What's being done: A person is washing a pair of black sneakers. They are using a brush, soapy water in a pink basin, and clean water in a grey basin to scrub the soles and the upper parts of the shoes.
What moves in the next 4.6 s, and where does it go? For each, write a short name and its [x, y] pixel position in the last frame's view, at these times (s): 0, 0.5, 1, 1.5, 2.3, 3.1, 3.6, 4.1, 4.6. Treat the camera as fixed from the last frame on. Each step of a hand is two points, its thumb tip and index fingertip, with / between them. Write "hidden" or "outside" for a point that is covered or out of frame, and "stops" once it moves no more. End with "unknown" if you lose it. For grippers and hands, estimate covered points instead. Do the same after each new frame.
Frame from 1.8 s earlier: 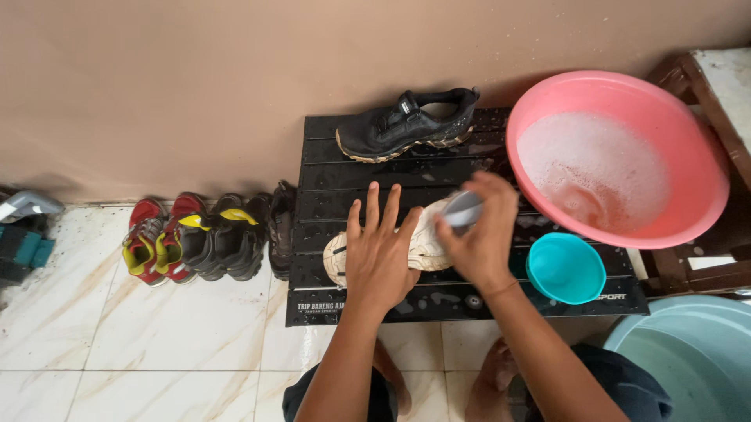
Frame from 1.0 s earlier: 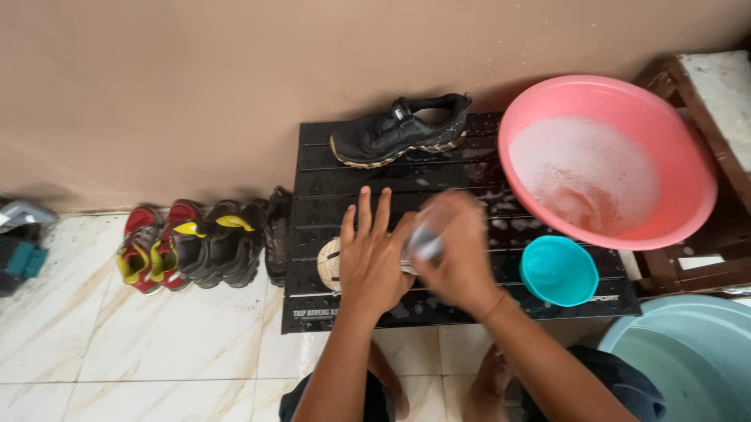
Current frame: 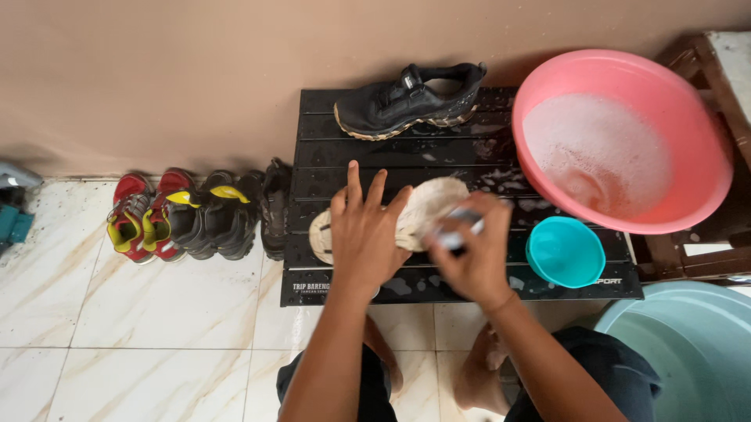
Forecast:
black sneaker with cream sole: [391, 225] [402, 215] [403, 216] [401, 217] [403, 213] [402, 216] [398, 216] [393, 221] [390, 217]
white-grey scrub brush: [455, 230] [474, 211] [473, 208] [462, 218] [458, 219] [465, 212] [440, 222] [477, 248] [478, 255]
left hand: [403, 252]/[408, 190] [398, 228]/[414, 175] [401, 227]/[415, 172] [401, 223]/[412, 176] [394, 234]/[412, 175] [392, 244]/[411, 177] [391, 242]/[407, 178] [381, 250]/[409, 184] [390, 253]/[402, 187]
right hand: [426, 236]/[439, 227] [449, 214]/[458, 212] [451, 207]/[458, 208] [439, 221]/[443, 224] [434, 224]/[437, 227] [441, 214]/[448, 216] [417, 226]/[422, 229] [463, 259]/[469, 243] [604, 228]/[601, 208]

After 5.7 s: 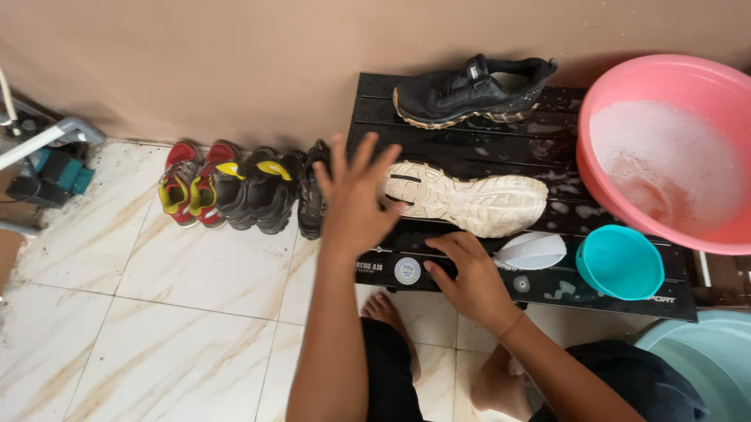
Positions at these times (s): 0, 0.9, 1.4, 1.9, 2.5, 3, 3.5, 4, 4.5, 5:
thin metal pin: [386, 250] [482, 217] [471, 226] [468, 228] [470, 225] [477, 237] [485, 250] [430, 261] hidden hidden
left hand: [401, 214]/[396, 151] [432, 220]/[459, 193] [429, 228]/[465, 192] [429, 228]/[465, 194] [431, 226]/[463, 192] [426, 224]/[466, 189] [429, 222]/[466, 189] [429, 226]/[458, 185] [439, 234]/[460, 188] [429, 232]/[457, 184]
right hand: [430, 262]/[425, 240] [496, 221]/[482, 207] [485, 238]/[474, 229] [481, 233]/[471, 227] [481, 226]/[482, 229] [503, 234]/[511, 239] [497, 252]/[492, 253] [445, 267]/[431, 262] [409, 267]/[404, 246] [501, 276]/[500, 248]

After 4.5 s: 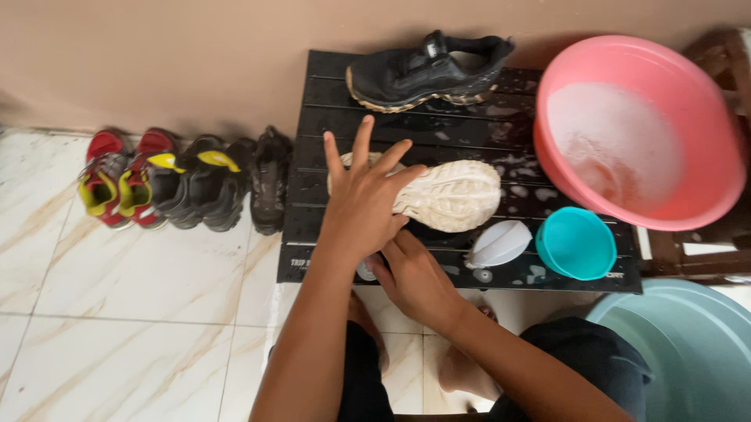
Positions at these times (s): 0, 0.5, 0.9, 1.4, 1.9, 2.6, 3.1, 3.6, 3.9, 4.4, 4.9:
white-grey scrub brush: [500, 244] [500, 242] [495, 224] [456, 230] [504, 201] [526, 196] [510, 203] [493, 221] [517, 192] [514, 181] [523, 177]
left hand: [402, 222]/[421, 173] [392, 221]/[418, 169] [384, 219]/[415, 168] [383, 216]/[418, 169] [399, 229]/[431, 173] [386, 236]/[416, 178] [394, 236]/[421, 178] [395, 221]/[423, 177] [391, 223]/[422, 168] [394, 229]/[418, 166] [388, 221]/[420, 167]
right hand: [372, 259]/[366, 236] [466, 261]/[464, 233] [469, 231]/[472, 207] [440, 251]/[451, 209] [470, 226]/[456, 180] [471, 208]/[477, 191] [456, 214]/[459, 187] [442, 214]/[452, 201] [467, 192]/[476, 179] [469, 187]/[482, 173] [468, 184]/[481, 174]

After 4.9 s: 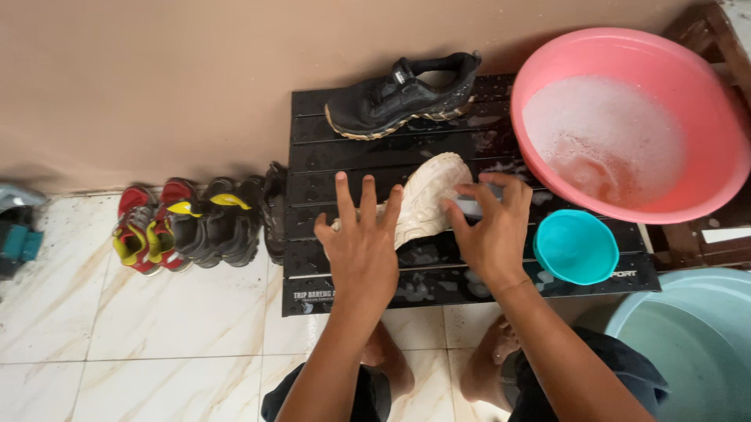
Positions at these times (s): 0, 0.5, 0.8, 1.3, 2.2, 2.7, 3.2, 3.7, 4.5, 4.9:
white-grey scrub brush: [471, 204] [472, 204] [445, 221] [435, 230] [474, 192] [468, 186] [463, 189] [462, 191] [466, 196] [439, 220]
right hand: [451, 202]/[462, 191] [451, 206]/[461, 193] [421, 225]/[427, 216] [407, 236]/[416, 227] [451, 193]/[463, 182] [450, 189]/[460, 178] [441, 192]/[449, 181] [442, 197]/[449, 186] [444, 195]/[455, 189] [415, 222]/[422, 219]

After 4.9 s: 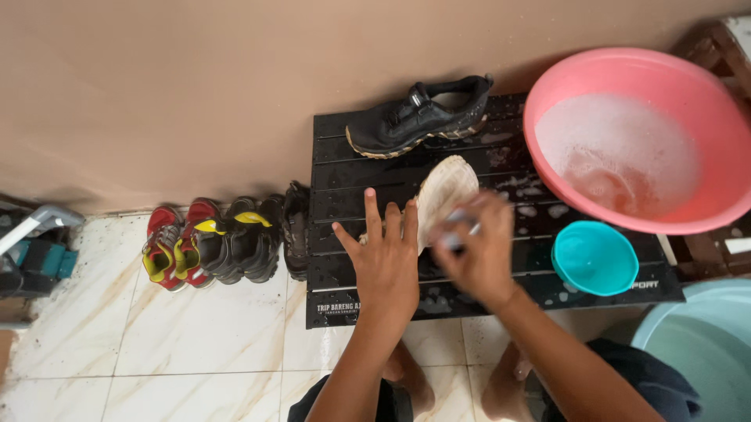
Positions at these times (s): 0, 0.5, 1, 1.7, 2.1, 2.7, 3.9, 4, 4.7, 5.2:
black sneaker with cream sole: [425, 216] [424, 214] [422, 214] [421, 212] [407, 241] [418, 239] [441, 257] [441, 257] [427, 254] [429, 254]
white-grey scrub brush: [455, 232] [461, 223] [475, 214] [464, 227] [490, 207] [472, 236] [478, 225] [479, 222] [452, 267] [446, 266]
left hand: [391, 265]/[411, 205] [393, 264]/[410, 206] [394, 264]/[409, 206] [392, 259]/[406, 204] [375, 283]/[402, 218] [367, 246]/[402, 219] [435, 233]/[427, 208] [446, 240]/[433, 213] [436, 242]/[418, 211] [433, 242]/[418, 214]
right hand: [432, 235]/[438, 232] [437, 226]/[444, 224] [448, 217]/[455, 214] [444, 230]/[451, 217] [467, 212]/[482, 189] [456, 267]/[458, 198] [461, 238]/[477, 207] [458, 241]/[480, 199] [426, 285]/[446, 248] [417, 283]/[442, 267]

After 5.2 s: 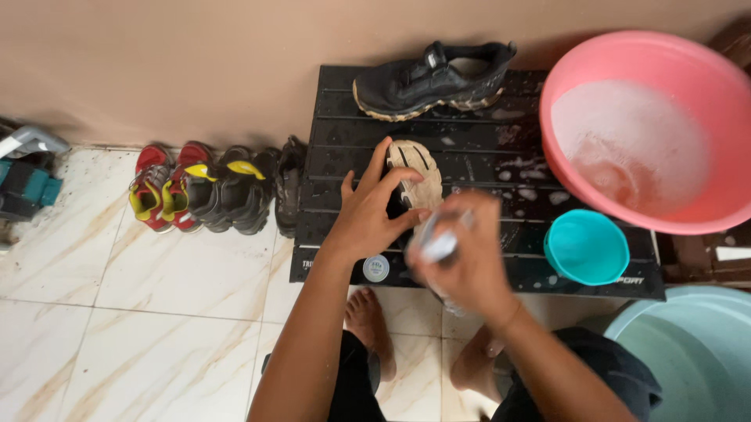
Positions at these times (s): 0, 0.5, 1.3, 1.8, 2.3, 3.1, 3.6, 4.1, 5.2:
white-grey scrub brush: [440, 238] [457, 222] [448, 236] [446, 241] [446, 244] [474, 219] [468, 228] [460, 241] [477, 222]
left hand: [431, 212]/[419, 182] [432, 203]/[425, 179] [432, 202]/[425, 180] [431, 205]/[426, 185] [433, 206]/[425, 182] [435, 204]/[427, 181] [436, 204]/[428, 179] [443, 201]/[428, 176] [438, 197]/[429, 178]
right hand: [409, 251]/[436, 238] [430, 227]/[462, 228] [420, 248]/[449, 251] [412, 261]/[435, 264] [415, 263]/[436, 270] [447, 220]/[467, 232] [440, 231]/[460, 238] [430, 246]/[453, 250] [456, 224]/[470, 227]

